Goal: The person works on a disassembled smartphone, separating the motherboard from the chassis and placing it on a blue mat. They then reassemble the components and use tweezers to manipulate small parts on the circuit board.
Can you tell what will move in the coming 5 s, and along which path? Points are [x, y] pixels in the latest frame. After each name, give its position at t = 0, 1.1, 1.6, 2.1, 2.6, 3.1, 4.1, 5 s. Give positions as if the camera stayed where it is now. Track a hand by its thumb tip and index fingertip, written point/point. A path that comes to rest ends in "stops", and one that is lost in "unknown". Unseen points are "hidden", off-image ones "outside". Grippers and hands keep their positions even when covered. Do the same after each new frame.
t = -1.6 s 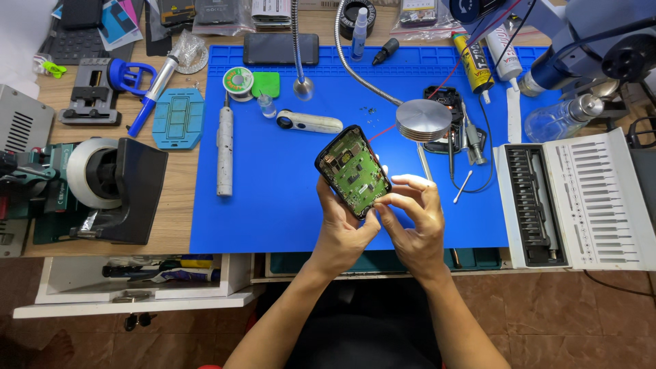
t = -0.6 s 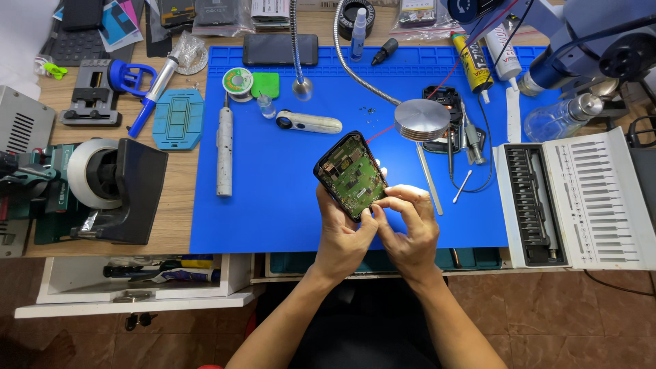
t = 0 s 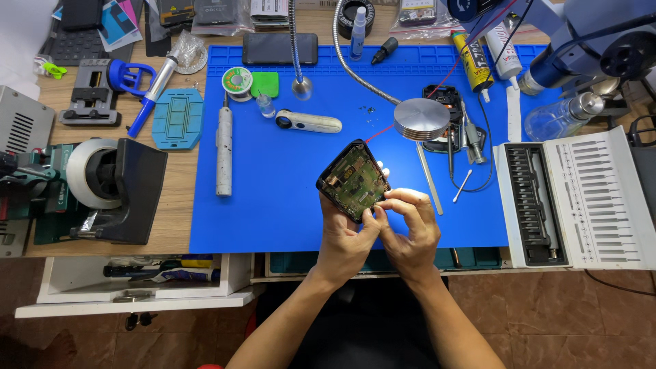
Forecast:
opened smartphone with green motherboard: [354, 181] [351, 179] [349, 170] [347, 169] [345, 173] [346, 174] [347, 177] [346, 169]
left hand: [376, 212]/[354, 169] [374, 213]/[357, 169] [367, 203]/[347, 161] [367, 203]/[350, 158] [365, 206]/[344, 160] [366, 207]/[346, 163] [365, 208]/[347, 164] [367, 191]/[346, 157]
right hand: [378, 204]/[380, 205] [381, 202]/[382, 202] [372, 200]/[369, 196] [372, 200]/[370, 194] [375, 196]/[374, 190] [371, 195]/[371, 194] [370, 194]/[370, 192] [365, 182]/[366, 183]

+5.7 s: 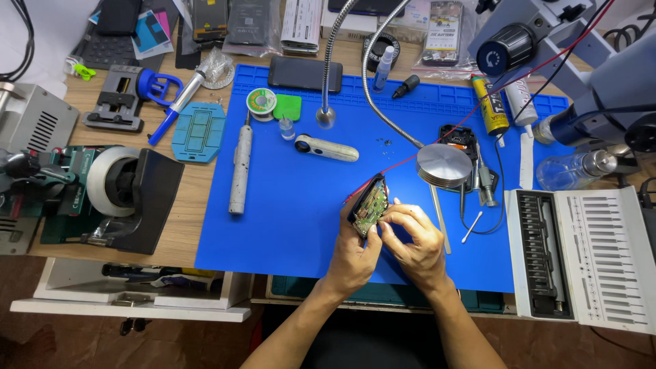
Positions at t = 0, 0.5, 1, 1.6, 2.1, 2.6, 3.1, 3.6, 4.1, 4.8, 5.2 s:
opened smartphone with green motherboard: [369, 206] [367, 206] [365, 204] [364, 206] [361, 208] [357, 209] [359, 209] [364, 212] [365, 215] [364, 208] [354, 201]
left hand: [379, 226]/[366, 187] [381, 227]/[374, 194] [376, 227]/[374, 195] [373, 229]/[369, 196] [382, 228]/[371, 193] [375, 229]/[365, 195] [374, 231]/[362, 195] [376, 230]/[368, 196] [375, 232]/[370, 200] [378, 232]/[374, 196] [376, 230]/[365, 193]
right hand: [380, 219]/[380, 221] [383, 223]/[384, 226] [381, 222]/[382, 225] [380, 224]/[381, 226] [378, 226]/[378, 225] [380, 224]/[380, 225] [379, 224]/[377, 224] [377, 223]/[377, 224] [380, 226]/[396, 221] [381, 230]/[397, 218] [382, 226]/[392, 200]

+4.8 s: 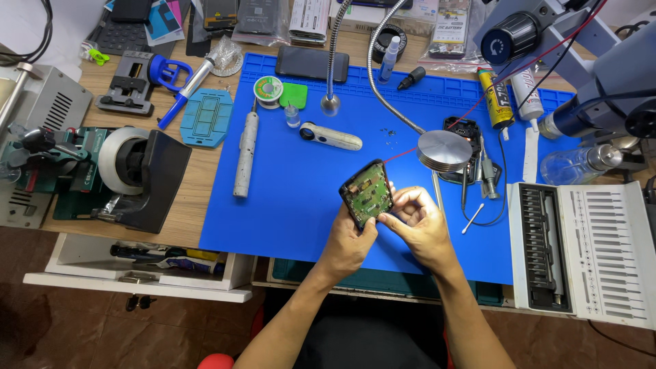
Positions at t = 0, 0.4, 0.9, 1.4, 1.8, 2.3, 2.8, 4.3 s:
opened smartphone with green motherboard: [366, 194] [356, 187] [354, 186] [355, 189] [371, 195] [363, 190] [367, 188] [370, 193]
left hand: [379, 217]/[375, 181] [376, 215]/[367, 179] [376, 213]/[362, 176] [374, 210]/[363, 175] [387, 214]/[386, 184] [379, 214]/[364, 173] [388, 219]/[369, 172] [389, 213]/[377, 175]
right hand: [382, 216]/[398, 204] [383, 212]/[394, 187] [379, 212]/[391, 189] [395, 201]/[386, 199] [397, 209]/[395, 208] [393, 209]/[392, 206] [398, 202]/[394, 203] [398, 211]/[398, 206]

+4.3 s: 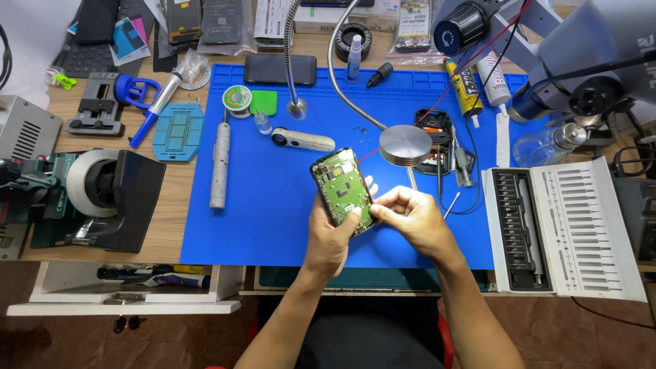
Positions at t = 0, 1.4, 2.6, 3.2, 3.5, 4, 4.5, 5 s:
opened smartphone with green motherboard: [343, 193] [339, 198] [327, 193] [335, 194] stops
slim metal scalpel tool: [414, 188] [414, 188] [410, 235] [423, 210] [419, 209] [414, 209] stops
left hand: [362, 211]/[348, 174] [362, 211]/[339, 180] [351, 197]/[337, 174] [358, 200]/[345, 177] stops
right hand: [374, 208]/[374, 203] [366, 203]/[366, 202] [414, 219]/[401, 208] [412, 205]/[403, 200] [408, 203]/[403, 203] [405, 203]/[400, 202] stops

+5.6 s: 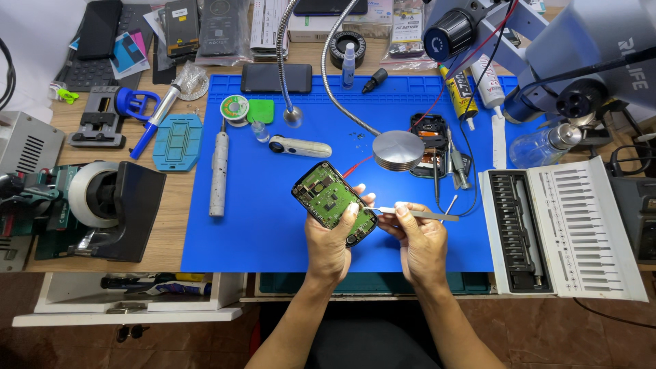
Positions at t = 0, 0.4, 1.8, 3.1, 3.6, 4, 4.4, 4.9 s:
slim metal scalpel tool: [411, 213] [418, 220] [429, 214] [417, 219] [413, 219] [412, 220] [414, 222] [415, 226]
right hand: [401, 206]/[397, 206] [397, 209]/[396, 209] [418, 204]/[411, 208] [406, 214]/[401, 212] [402, 214]/[398, 210] [401, 215]/[397, 210] stops

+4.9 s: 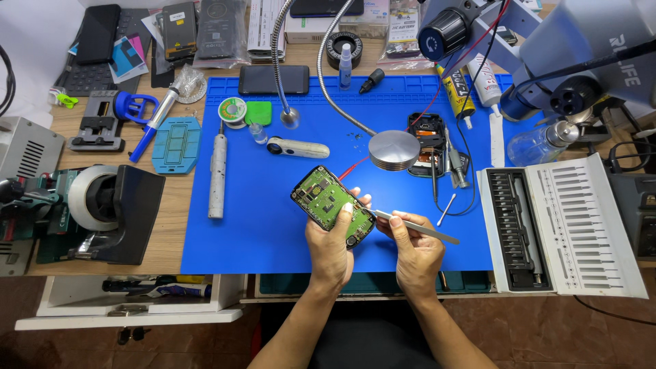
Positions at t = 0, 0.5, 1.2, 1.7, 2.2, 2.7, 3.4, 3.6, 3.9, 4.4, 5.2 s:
slim metal scalpel tool: [413, 225] [413, 224] [413, 225] [417, 227] [407, 232] [405, 230] [408, 227] [409, 227] [408, 228] [411, 232] [366, 239]
left hand: [353, 207]/[339, 190] [354, 207]/[341, 189] [355, 206]/[340, 188] [351, 202]/[336, 187] [354, 201]/[339, 188] [353, 204]/[340, 189] [355, 211]/[341, 191] [355, 210]/[341, 191] [356, 210]/[341, 192] [355, 206]/[338, 189] [327, 195]/[333, 185]
right hand: [394, 216]/[392, 213] [394, 215]/[394, 212] [393, 215]/[392, 213] [399, 218]/[396, 216] [387, 222]/[383, 216] [383, 219]/[381, 215] [387, 218]/[384, 215] [387, 218]/[383, 214] [388, 218]/[384, 215] [392, 221]/[390, 218] [355, 223]/[351, 214]

